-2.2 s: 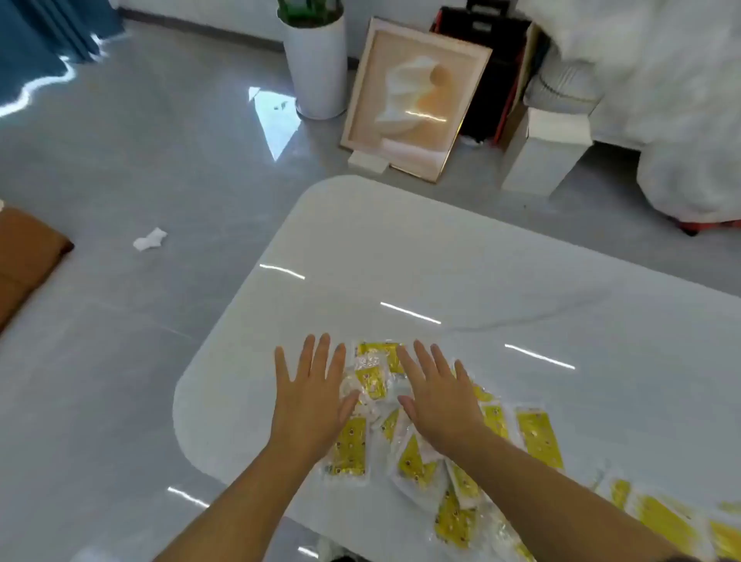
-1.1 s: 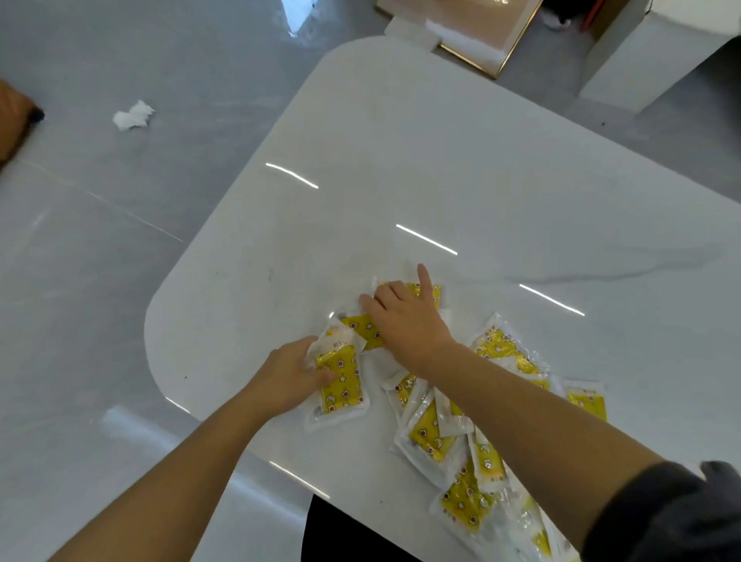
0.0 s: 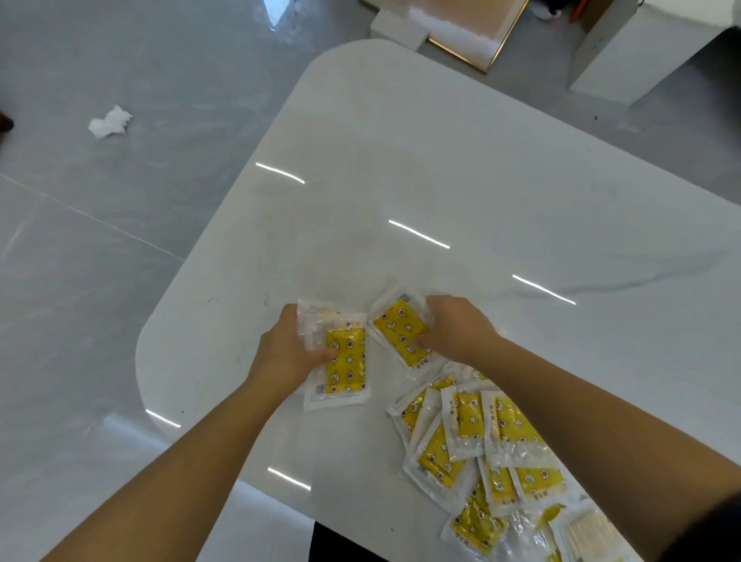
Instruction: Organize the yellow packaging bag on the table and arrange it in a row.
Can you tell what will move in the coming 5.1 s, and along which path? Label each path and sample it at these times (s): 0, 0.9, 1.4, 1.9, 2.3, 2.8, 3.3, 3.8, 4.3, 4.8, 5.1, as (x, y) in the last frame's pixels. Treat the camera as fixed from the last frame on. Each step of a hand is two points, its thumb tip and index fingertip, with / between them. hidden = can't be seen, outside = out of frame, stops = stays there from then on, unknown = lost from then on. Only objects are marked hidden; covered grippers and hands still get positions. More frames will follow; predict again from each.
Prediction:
bunch of yellow packets: (339, 357) (432, 151) (440, 149) stops
bunch of yellow packets: (404, 329) (496, 154) stops
bunch of yellow packets: (432, 446) (432, 446) (432, 446) (437, 450) (421, 427) (420, 436) (437, 425) (502, 363) (532, 208) (529, 189) (528, 189)
bunch of yellow packets: (509, 422) (509, 422) (509, 422) (488, 416) (489, 425) (495, 417) (578, 438) (596, 384) (587, 234) (584, 197) (584, 197)
left hand: (339, 350)/(314, 317) (437, 121)/(403, 124) (424, 313)/(406, 292) (452, 443)/(414, 390) (421, 424)/(411, 412) (422, 449)/(415, 444) (458, 458)/(437, 442) (529, 364)/(497, 346) (549, 207)/(544, 204) (523, 186)/(496, 186) (497, 311)/(490, 309)
right hand: (407, 340)/(422, 314) (499, 148)/(507, 159) (484, 305)/(486, 280) (499, 456)/(477, 389) (482, 417)/(484, 397) (533, 395)/(533, 391) (608, 409)/(594, 403) (625, 368)/(605, 357) (621, 227)/(620, 224) (608, 227)/(598, 249) (599, 331)/(601, 342)

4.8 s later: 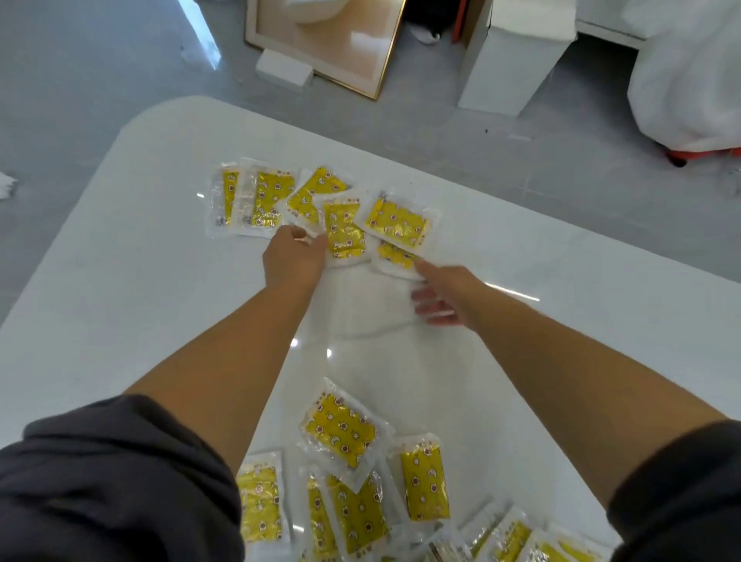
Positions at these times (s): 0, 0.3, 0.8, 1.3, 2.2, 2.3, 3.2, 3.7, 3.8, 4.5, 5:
bunch of yellow packets: (342, 430) (342, 430) (349, 448) (341, 445) (253, 504) (256, 505) (246, 530) (242, 536) (245, 532) (444, 284) (450, 263)
bunch of yellow packets: (424, 481) (424, 481) (424, 480) (437, 495) (366, 494) (366, 495) (367, 489) (377, 492) (388, 498) (530, 279) (518, 266)
left hand: (323, 231)/(307, 231) (304, 361)/(298, 360) (331, 455)/(352, 397) (326, 445)/(346, 399) (251, 515)/(233, 514) (254, 514)/(236, 509) (244, 523)/(215, 496) (244, 525)/(232, 515) (248, 523)/(235, 513) (458, 274)/(429, 263) (438, 338)/(419, 333)
right hand: (414, 261)/(414, 281) (417, 367)/(422, 376) (415, 482)/(402, 421) (443, 496)/(445, 459) (386, 472)/(372, 475) (375, 480)/(362, 478) (369, 513)/(387, 469) (372, 517)/(381, 495) (378, 515)/(389, 510) (532, 286)/(539, 282) (518, 340)/(520, 340)

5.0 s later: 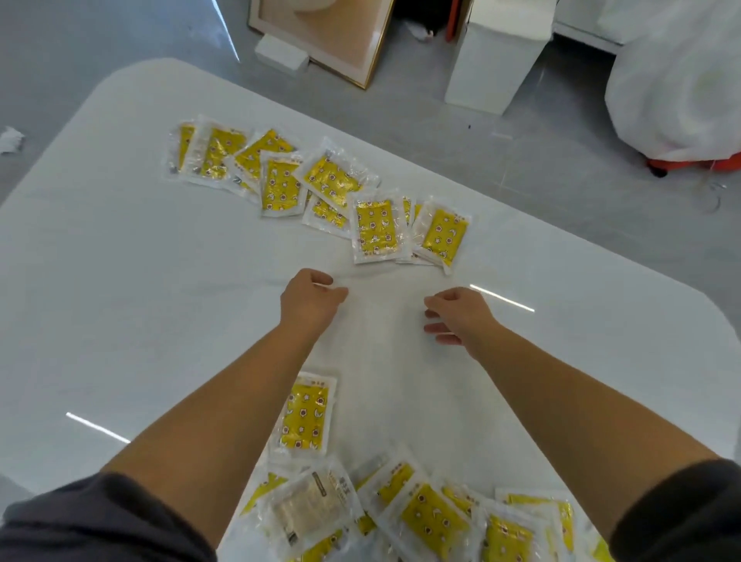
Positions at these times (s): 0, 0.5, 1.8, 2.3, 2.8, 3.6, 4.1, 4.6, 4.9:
bunch of yellow packets: hidden (227, 437) (300, 416) (262, 419) (130, 433) (100, 432) (119, 439) (192, 397) (359, 315)
bunch of yellow packets: (304, 416) (331, 392) (400, 403) (392, 411) (287, 427) (255, 461) (255, 397) (363, 367) (475, 319)
left hand: (346, 286)/(331, 281) (236, 444)/(201, 418) (288, 417)/(281, 408) (259, 417)/(253, 416) (141, 428)/(137, 412) (112, 425)/(106, 409) (125, 435)/(159, 408) (191, 398)/(206, 375) (358, 315)/(355, 301)
right hand: (424, 297)/(430, 300) (319, 416)/(341, 397) (349, 426)/(349, 428) (349, 438)/(347, 437) (240, 462)/(244, 468) (224, 476)/(205, 469) (194, 421)/(185, 411) (348, 379)/(352, 364) (473, 326)/(477, 313)

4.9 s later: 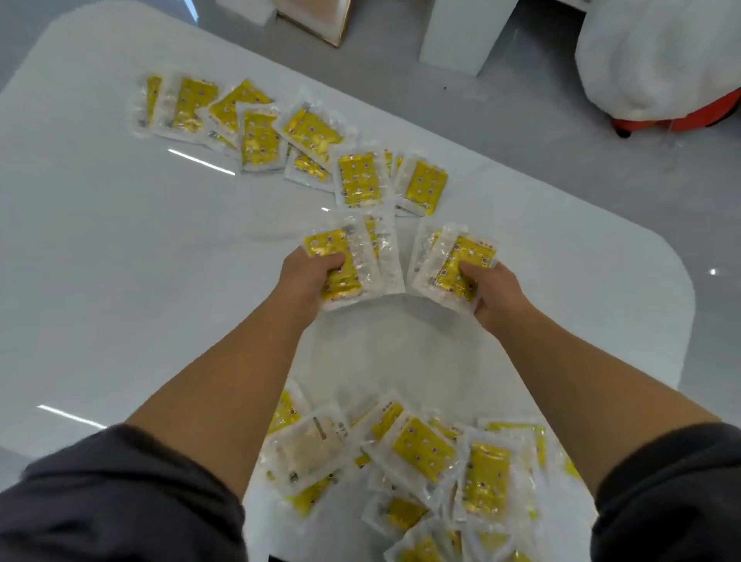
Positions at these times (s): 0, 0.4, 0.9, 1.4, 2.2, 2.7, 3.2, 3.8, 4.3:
bunch of yellow packets: (347, 261) (387, 182) (374, 187) stops
bunch of yellow packets: (456, 267) (454, 196) stops
bunch of yellow packets: (210, 435) (210, 435) (210, 435) (217, 416) (281, 415) (293, 407) (258, 369) (241, 377) (249, 353)
bunch of yellow packets with white printed back: (309, 448) (309, 448) (309, 448) (306, 450) (310, 471) (305, 480) (296, 473) (289, 480) (321, 393)
left hand: (346, 262)/(342, 248) (370, 201)/(340, 198) (265, 381)/(255, 361) (214, 429)/(197, 421) (262, 396)/(264, 396) (290, 415)/(270, 397) (256, 380)/(245, 370) (238, 383)/(229, 371) (253, 360)/(246, 345)
right hand: (455, 269)/(458, 259) (470, 221)/(473, 224) (376, 363)/(370, 350) (326, 438)/(298, 405) (323, 455)/(309, 444) (344, 480)/(326, 476) (334, 486)/(317, 475) (301, 455)/(283, 445) (339, 398)/(345, 395)

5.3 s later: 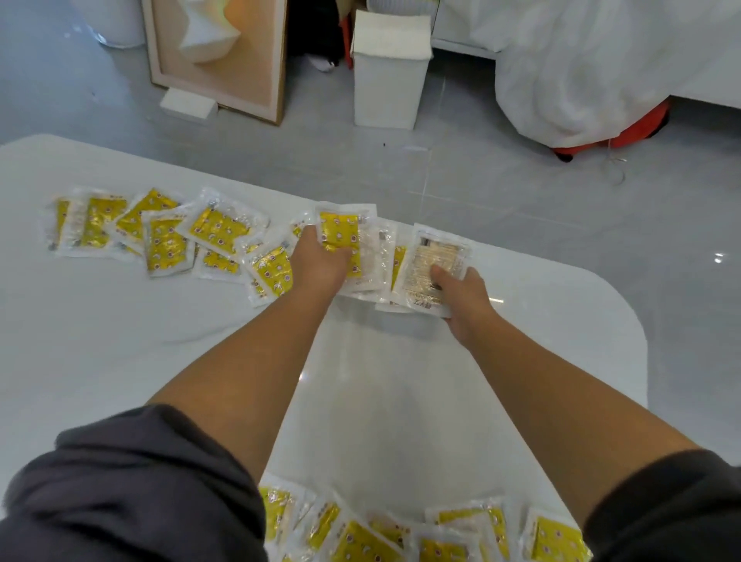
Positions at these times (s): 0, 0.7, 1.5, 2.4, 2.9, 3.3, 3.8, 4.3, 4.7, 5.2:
bunch of yellow packets: (347, 246) (316, 253) stops
bunch of yellow packets with white printed back: (428, 270) (401, 283) stops
bunch of yellow packets: (276, 510) (276, 510) (243, 518) outside outside (312, 533) (303, 507) (307, 506) stops
bunch of yellow packets: (365, 545) (365, 545) (353, 558) (436, 543) (429, 536) (428, 559) outside outside outside outside
left hand: (347, 246)/(333, 237) (300, 418)/(299, 390) (253, 478)/(262, 468) (342, 523)/(338, 518) (335, 525)/(331, 519) (316, 495)/(308, 499) (304, 466)/(294, 473) (303, 469)/(291, 474) (306, 473)/(296, 482) (308, 472)/(298, 482)
right hand: (430, 267)/(439, 267) (372, 414)/(372, 391) (353, 511)/(347, 512) (419, 505)/(419, 503) (418, 531)/(421, 526) (420, 557)/(427, 550) (434, 549)/(421, 535) (445, 549)/(432, 537) outside/(432, 552) (451, 547)/(426, 533)

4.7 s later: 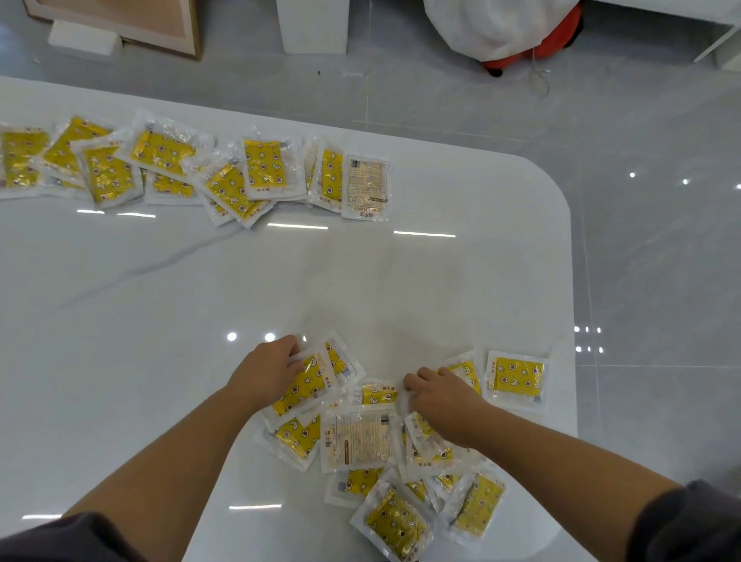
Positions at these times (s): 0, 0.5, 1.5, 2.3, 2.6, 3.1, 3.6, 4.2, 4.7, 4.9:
bunch of yellow packets: (308, 381) (310, 380) (328, 348) (216, 256) (122, 200) (98, 171) (84, 183) stops
bunch of yellow packets: (428, 424) (419, 407) (394, 348) (301, 251) (218, 200) (187, 178) stops
yellow packet: (298, 435) (298, 435) (298, 435) (298, 435) (298, 435) (298, 435) (298, 435) (311, 421) stops
left hand: (299, 359)/(292, 364) (301, 357)/(294, 364) (323, 327)/(323, 327) (184, 227)/(178, 236) (80, 169)/(75, 176) (85, 185)/(68, 152) (202, 294)/(212, 282) (310, 410)/(290, 371) (312, 404)/(306, 389) (316, 407)/(310, 387)
right hand: (435, 408)/(416, 401) (431, 390)/(410, 387) (409, 334)/(385, 331) (296, 229)/(306, 216) (212, 180)/(224, 167) (200, 184)/(212, 161) (282, 296)/(281, 286) (372, 408)/(370, 374) (380, 414)/(382, 389) (381, 406)/(382, 390)

